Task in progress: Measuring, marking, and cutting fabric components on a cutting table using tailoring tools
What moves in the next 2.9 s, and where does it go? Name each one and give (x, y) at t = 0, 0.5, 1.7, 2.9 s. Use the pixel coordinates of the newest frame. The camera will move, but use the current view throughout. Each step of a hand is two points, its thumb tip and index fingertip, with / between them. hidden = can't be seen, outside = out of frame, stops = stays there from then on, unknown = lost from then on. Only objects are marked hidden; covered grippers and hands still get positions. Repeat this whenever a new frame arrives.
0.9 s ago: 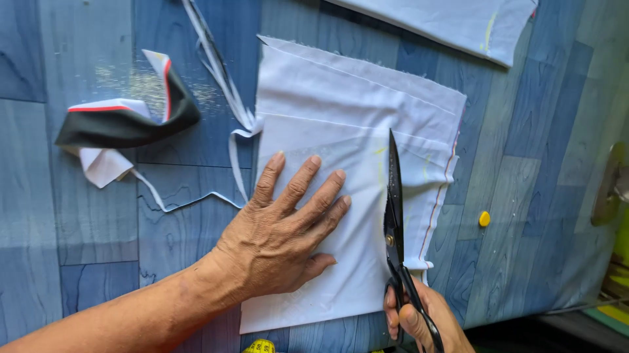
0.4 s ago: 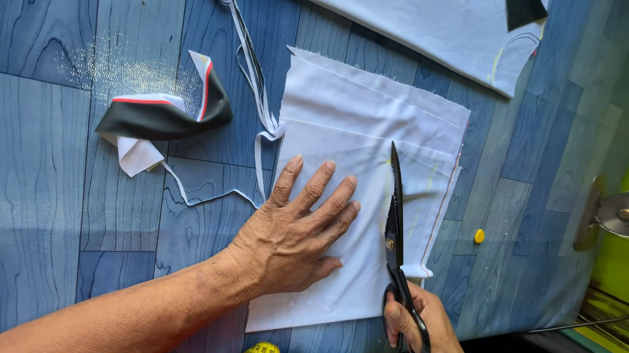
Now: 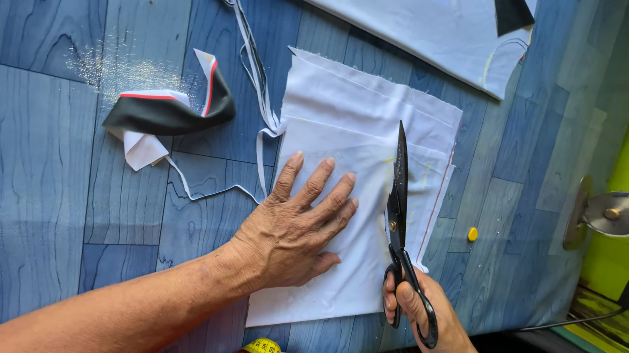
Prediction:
black tailor's scissors: (397, 227) (398, 231) (456, 286) (432, 243)
white fabric piece with red stitching: (359, 186) (358, 189) (358, 206) (320, 224)
left hand: (333, 261)/(353, 203) (334, 262)/(355, 204) (339, 295)/(373, 245) (332, 302)/(329, 256)
right hand: (401, 285)/(384, 289) (395, 287)/(388, 297) (469, 346)/(474, 347) (487, 293)/(479, 281)

